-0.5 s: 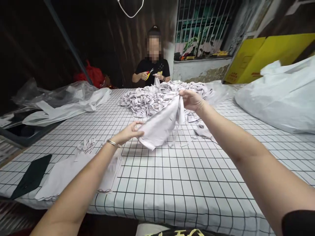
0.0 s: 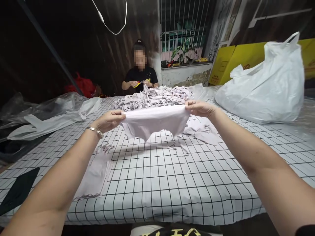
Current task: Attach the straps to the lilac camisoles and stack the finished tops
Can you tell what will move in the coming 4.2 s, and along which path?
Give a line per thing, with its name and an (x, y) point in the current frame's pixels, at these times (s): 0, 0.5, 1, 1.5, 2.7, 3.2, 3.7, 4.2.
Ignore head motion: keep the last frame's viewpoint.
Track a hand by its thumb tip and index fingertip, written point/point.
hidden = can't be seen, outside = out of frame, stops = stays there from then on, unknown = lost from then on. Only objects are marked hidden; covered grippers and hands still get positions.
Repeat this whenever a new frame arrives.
lilac camisole: (156, 122) (156, 122) (162, 158) (162, 160) (168, 163) (174, 159) (171, 158) (166, 162)
left hand: (127, 117)/(126, 117) (131, 116)/(130, 119) (136, 180)/(143, 174) (137, 171)/(138, 169) (145, 170)/(143, 170) (160, 179)/(163, 165) (161, 167)/(162, 153) (150, 161)/(151, 154)
right hand: (185, 108)/(186, 108) (184, 108)/(189, 107) (196, 169)/(194, 170) (192, 167)/(187, 163) (202, 170)/(200, 164) (152, 139)/(152, 140) (144, 130)/(148, 128) (170, 146)/(171, 145)

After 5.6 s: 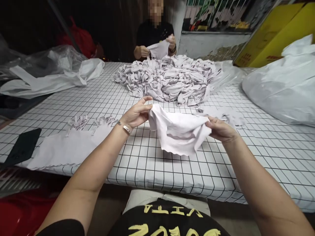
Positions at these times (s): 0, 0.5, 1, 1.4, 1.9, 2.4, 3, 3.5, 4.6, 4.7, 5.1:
lilac camisole: (180, 131) (181, 116) (172, 145) (169, 145) (174, 145) (174, 148) (176, 90) (192, 95) (171, 139) (172, 139) (176, 139)
left hand: (154, 107)/(153, 103) (147, 107)/(151, 102) (151, 137)/(149, 136) (155, 133)/(152, 130) (154, 136)/(151, 135) (161, 148)/(162, 141) (179, 110)/(164, 95) (161, 97)/(161, 97) (156, 149)/(152, 144) (156, 150)/(153, 143) (155, 150)/(151, 139)
right hand: (205, 124)/(198, 123) (211, 116)/(217, 113) (198, 142)/(199, 141) (183, 138)/(188, 135) (205, 138)/(201, 131) (181, 141)/(178, 132) (176, 65)/(179, 61) (215, 46)/(230, 38) (197, 152)/(198, 150) (200, 148)/(202, 151) (205, 143)/(206, 145)

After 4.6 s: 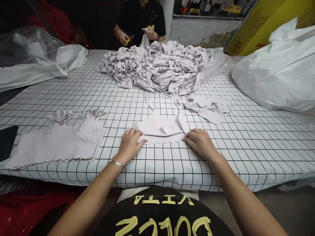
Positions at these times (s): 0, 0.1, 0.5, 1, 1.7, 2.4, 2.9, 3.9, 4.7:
lilac camisole: (161, 128) (162, 129) (166, 129) (171, 130) (162, 144) (171, 144) (168, 145) (170, 145) (164, 147)
left hand: (146, 140)/(143, 135) (147, 140)/(143, 134) (146, 140)/(141, 130) (141, 137)/(145, 130) (152, 127)/(145, 129) (151, 92)/(152, 89) (162, 97)/(163, 97) (153, 140)/(151, 137) (153, 140)/(150, 141)
right hand: (186, 139)/(187, 138) (189, 136)/(191, 138) (194, 130)/(195, 133) (200, 134)/(203, 136) (167, 142)/(166, 137) (148, 159)/(145, 144) (165, 108)/(161, 111) (155, 98)/(160, 99) (151, 134)/(156, 136)

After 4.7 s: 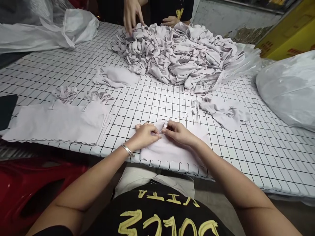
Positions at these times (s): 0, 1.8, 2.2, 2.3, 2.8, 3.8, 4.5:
lilac camisole: (173, 147) (173, 146) (182, 146) (181, 145) (171, 146) (162, 144) (165, 142)
left hand: (162, 137)/(159, 137) (159, 137)/(156, 138) (160, 149)/(161, 132) (157, 166)/(160, 145) (142, 138)/(138, 142) (198, 179)/(204, 156) (201, 181)/(204, 156)
right hand: (162, 130)/(167, 133) (158, 133)/(160, 133) (163, 105)/(166, 111) (177, 109)/(179, 115) (205, 148)/(212, 155) (194, 111)/(196, 112) (221, 77)/(224, 77)

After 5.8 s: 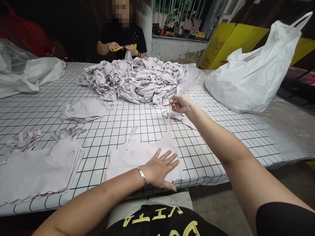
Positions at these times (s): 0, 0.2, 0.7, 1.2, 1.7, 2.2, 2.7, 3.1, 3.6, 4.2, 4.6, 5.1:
left hand: (178, 193)/(181, 161) (185, 181)/(183, 161) (170, 137)/(172, 138) (173, 140)/(179, 155) (171, 134)/(174, 138) (169, 148)/(167, 148) (167, 152)/(159, 150) (158, 153)/(154, 155) (157, 152)/(154, 156) (157, 153)/(153, 157) stops
right hand: (171, 100)/(175, 99) (173, 98)/(176, 97) (179, 141)/(179, 151) (181, 145)/(181, 148) (193, 175)/(190, 179) (188, 140)/(186, 135) (170, 138)/(169, 135) (164, 141)/(165, 141) (156, 146)/(158, 147) (157, 148)/(159, 150) stops

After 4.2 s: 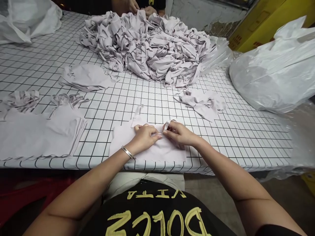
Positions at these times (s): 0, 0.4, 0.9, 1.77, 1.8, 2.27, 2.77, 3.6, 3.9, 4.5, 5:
lilac camisole: (149, 146) (149, 146) (149, 146) (149, 142) (149, 142) (153, 137) (157, 138) (112, 122) outside (6, 138) (33, 138)
left hand: (163, 136)/(158, 140) (162, 136)/(157, 140) (163, 136)/(157, 140) (158, 155)/(161, 138) (157, 158)/(161, 141) (120, 140)/(115, 140) (127, 140)/(117, 138) outside outside outside outside
right hand: (164, 132)/(166, 134) (163, 133)/(165, 135) (163, 133)/(166, 135) (175, 113)/(173, 107) (176, 110)/(175, 105) (182, 134)/(190, 136) (189, 137)/(191, 140) (165, 98)/(164, 92) (65, 50)/(60, 44) (50, 136)/(57, 131) (69, 117)/(78, 116)

